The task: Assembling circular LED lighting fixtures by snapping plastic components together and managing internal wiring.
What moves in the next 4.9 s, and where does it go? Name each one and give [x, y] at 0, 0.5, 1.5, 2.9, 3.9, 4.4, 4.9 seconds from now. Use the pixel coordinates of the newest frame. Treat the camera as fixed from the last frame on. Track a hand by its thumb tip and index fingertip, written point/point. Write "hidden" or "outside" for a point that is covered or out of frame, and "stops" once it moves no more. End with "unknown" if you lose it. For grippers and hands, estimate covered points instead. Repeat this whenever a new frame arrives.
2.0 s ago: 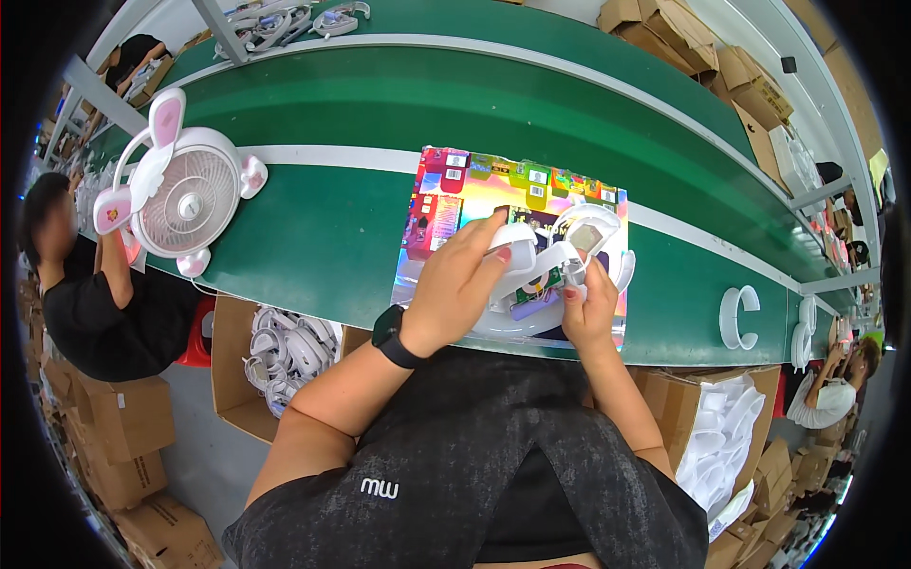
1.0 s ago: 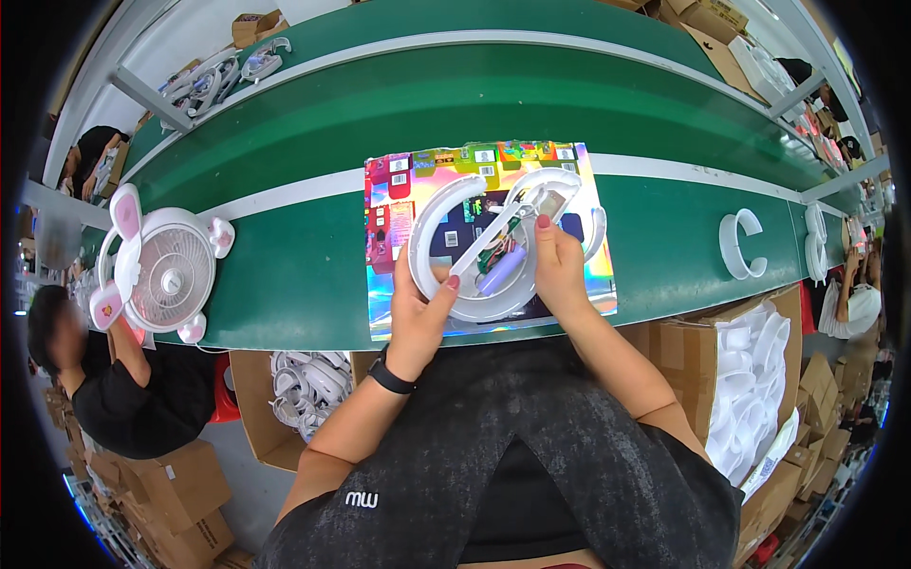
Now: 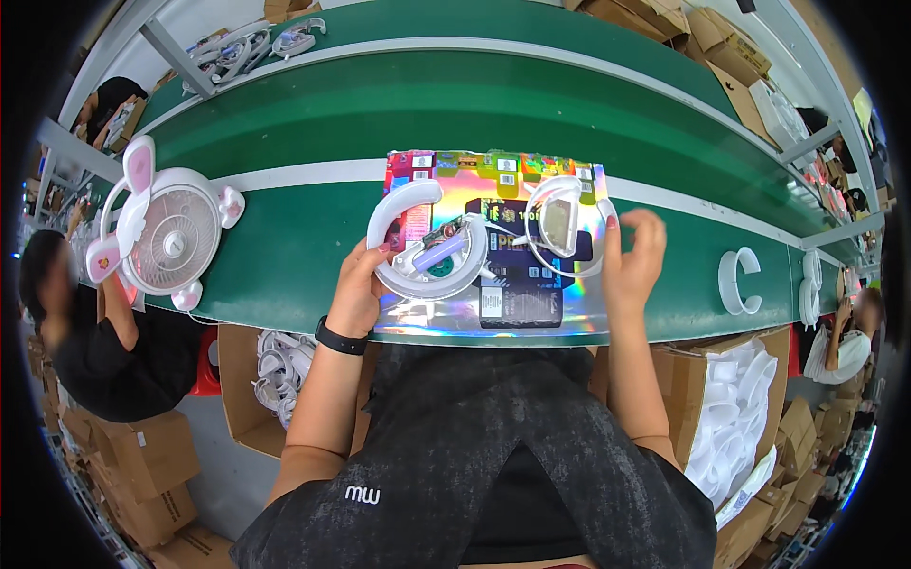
round lamp base with battery and diffuser: [427, 242] [455, 258] [435, 257] [503, 220] [517, 251] [488, 248] [508, 298]
white lamp cover with clock display: [565, 225] [565, 225] [570, 217] [485, 212] [499, 232] [481, 242] [503, 286]
left hand: [385, 247]/[392, 231] [419, 272]/[417, 243] [391, 257]/[391, 225] [459, 232]/[430, 197] [455, 246]/[440, 214] [415, 251]/[416, 246] [430, 267]/[454, 252]
right hand: [612, 222]/[622, 217] [497, 267]/[498, 243] [622, 223]/[628, 195] [521, 218]/[506, 188] [519, 249]/[509, 199] [549, 246]/[492, 210] [537, 291]/[530, 254]

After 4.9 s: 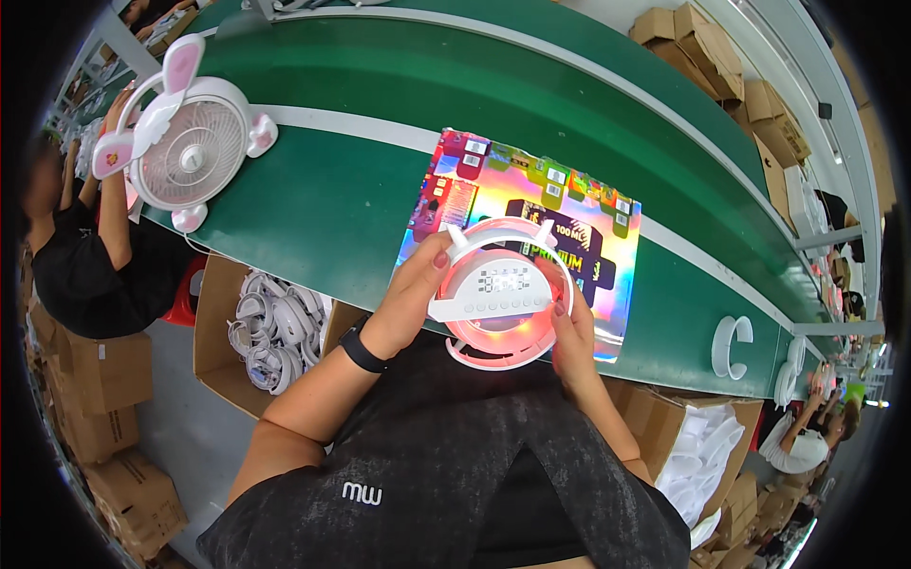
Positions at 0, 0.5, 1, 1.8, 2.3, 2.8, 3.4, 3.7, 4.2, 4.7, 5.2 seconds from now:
round lamp base with battery and diffuser: [500, 302] [506, 307] [503, 302] [645, 169] [790, 296] stops
white lamp cover with clock display: [501, 289] [507, 297] [500, 289] [669, 147] [802, 282] stops
white C-shaped diffuser: [730, 347] [730, 347] [730, 347] [730, 347] [730, 347] [730, 347] [730, 347] [716, 334] [684, 363] stops
white C-shaped diffuser: hidden hidden hidden hidden hidden hidden [720, 462] [751, 496] [719, 335] [721, 346] [721, 346]
left hand: [443, 252]/[468, 244] [454, 262]/[477, 248] [441, 249]/[467, 242] [464, 262]/[475, 240] [479, 284]/[482, 265] [573, 339]/[599, 314] [710, 364]/[737, 351] [691, 332]/[695, 330] [694, 363]/[720, 345] [684, 438]/[704, 439] [669, 479]/[682, 457]
right hand: [540, 303]/[542, 266] [539, 305]/[541, 284] [561, 299]/[550, 275] [666, 166]/[664, 172] [669, 235]/[696, 228] [714, 411]/[734, 417] [702, 462]/[710, 465] [733, 503]/[733, 505] [718, 321]/[705, 324] [663, 465]/[665, 466] [702, 498]/[702, 494]

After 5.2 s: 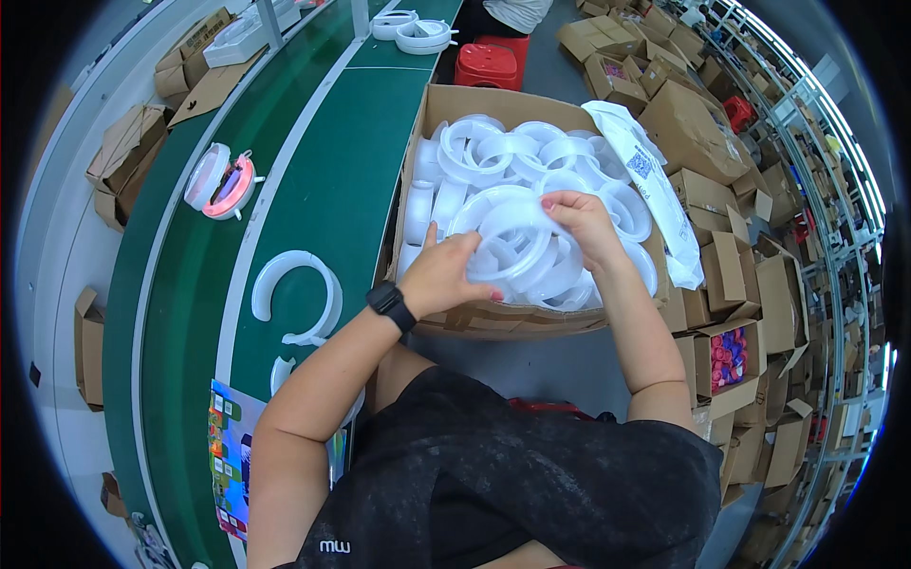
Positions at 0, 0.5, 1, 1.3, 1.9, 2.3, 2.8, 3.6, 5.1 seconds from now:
white C-shaped diffuser: [530, 225] [472, 73] [320, 169] [320, 75] stops
white C-shaped diffuser: [498, 242] [370, 217] [264, 305] [297, 281] [260, 211] [245, 136] [283, 188] [312, 147] [323, 113]
white C-shaped diffuser: hidden [397, 215] [303, 282] [334, 265] [405, 126] [382, 131] [420, 96] [411, 58] [411, 58]
left hand: [499, 292]/[475, 257] [378, 219]/[399, 216] [243, 281]/[278, 275] [252, 272]/[279, 254] [251, 214]/[256, 212] [217, 159]/[214, 154] [251, 200]/[258, 212] [303, 157]/[307, 162] [454, 158]/[441, 136]
right hand: [545, 203]/[539, 203] [478, 71]/[474, 60] [304, 177]/[298, 181] [320, 189]/[315, 209] [420, 75]/[406, 90] [368, 82]/[369, 92] [412, 82]/[432, 73] [326, 133]/[321, 111] [516, 144]/[522, 121]

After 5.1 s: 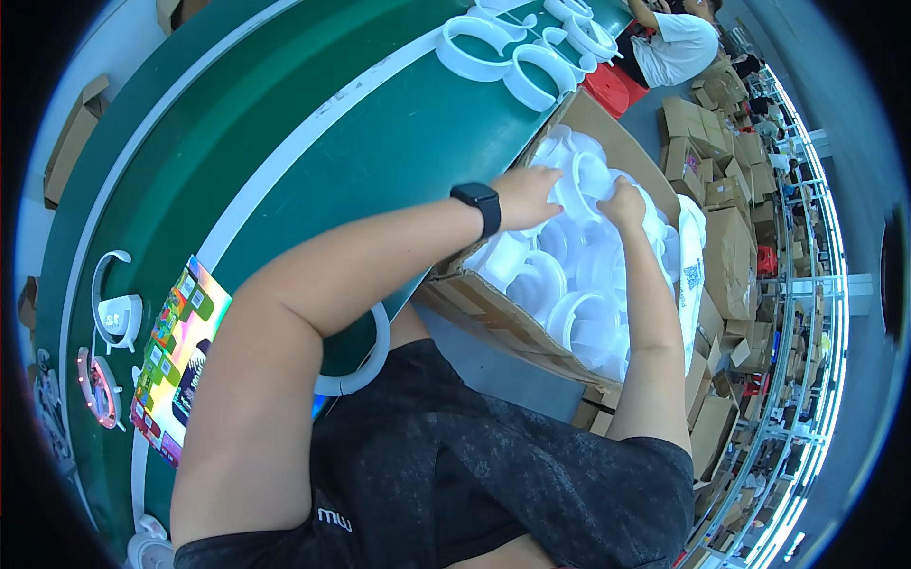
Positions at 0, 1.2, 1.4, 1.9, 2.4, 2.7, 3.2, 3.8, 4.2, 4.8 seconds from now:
white C-shaped diffuser: [587, 189] [418, 112] [374, 116] stops
white C-shaped diffuser: hidden hidden hidden [584, 338] [451, 437] [441, 485] [393, 567] [355, 543] [341, 503] [207, 463]
white C-shaped diffuser: hidden hidden hidden [590, 337] [475, 384] [475, 436] [429, 508] [423, 472] [385, 419] [507, 239]
left hand: [564, 208]/[562, 172] [567, 381]/[558, 360] [580, 388]/[571, 367] [578, 308]/[594, 309] [462, 420]/[449, 352] [433, 490]/[426, 425] outside/[332, 509] [345, 564]/[245, 514] [298, 469]/[257, 405] [161, 395]/[150, 348]
right hand: [602, 209]/[620, 191] [461, 108]/[471, 114] [466, 142]/[479, 98] [639, 328]/[674, 294] [513, 391]/[507, 346] [509, 467]/[527, 421] [467, 545]/[483, 515] [466, 484]/[495, 418] [405, 437]/[417, 363] [573, 204]/[565, 177]

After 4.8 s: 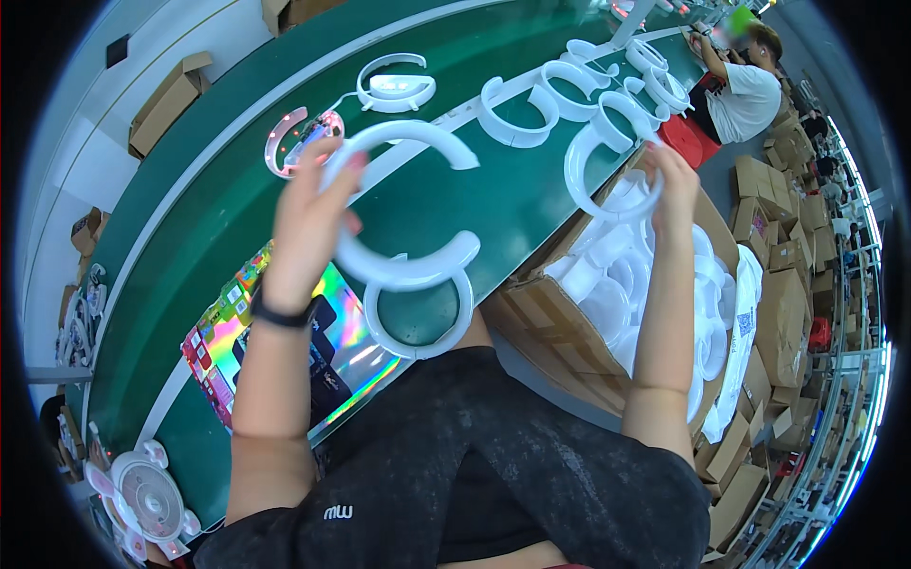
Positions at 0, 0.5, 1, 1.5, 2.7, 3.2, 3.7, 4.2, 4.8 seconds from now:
white C-shaped diffuser: [417, 306] [417, 306] [418, 302] [431, 266] [426, 167] stops
white C-shaped diffuser: [399, 205] [499, 179] stops
white C-shaped diffuser: [613, 174] [589, 141] [581, 143] stops
round lamp base with red LEDs: [303, 144] [303, 144] [282, 139] [176, 316] [243, 386] [236, 409] [236, 408] [251, 409] [258, 407]
white lamp cover with clock display: [397, 87] [397, 87] [397, 87] [206, 251] [206, 241] [336, 291] stops
left hand: [374, 163]/[358, 154] [401, 163]/[378, 132] [276, 155]/[272, 146] [162, 363]/[155, 329] [297, 412]/[286, 410] [284, 428]/[266, 413] [296, 381]/[288, 374] [302, 393]/[290, 382] [288, 393]/[284, 379]
right hand: [651, 149]/[646, 142] [584, 121]/[605, 105] [443, 352]/[423, 331] [459, 306]/[454, 301] [250, 256]/[242, 240] [362, 201]/[369, 203] [314, 375]/[301, 358] [316, 367]/[300, 355] [311, 375]/[302, 367]

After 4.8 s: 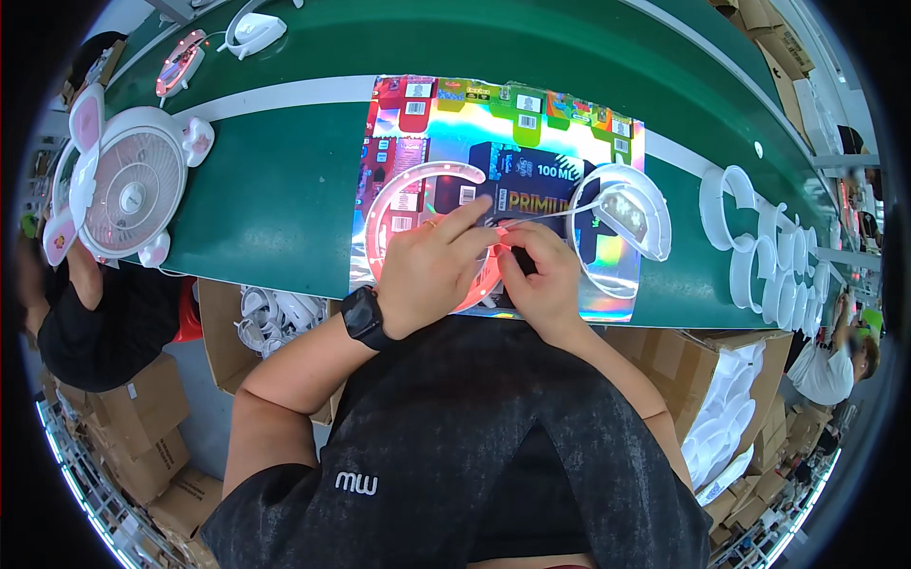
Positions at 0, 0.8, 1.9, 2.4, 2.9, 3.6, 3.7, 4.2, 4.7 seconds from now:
white C-shaped diffuser: [727, 208] [727, 208] [727, 208] [731, 211] [639, 311] [461, 242] [465, 246] [459, 265] [527, 286]
round lamp base with red LEDs: [434, 238] [431, 239] [435, 239] [434, 240] [443, 256] [452, 254] [455, 254] [461, 270] [527, 293]
left hand: [469, 249]/[488, 234] [480, 241]/[495, 224] [480, 240]/[498, 227] [472, 232]/[490, 215] [596, 287]/[613, 232] [448, 299]/[407, 201] [450, 296]/[411, 203] [435, 305]/[413, 239] [506, 238]/[498, 197]
right hand: [503, 252]/[506, 236] [499, 250]/[500, 241] [503, 267]/[506, 246] [721, 237]/[733, 222] [721, 262]/[735, 218] [487, 309]/[454, 282] [495, 312]/[456, 284] [540, 350]/[548, 327] [588, 273]/[581, 252]

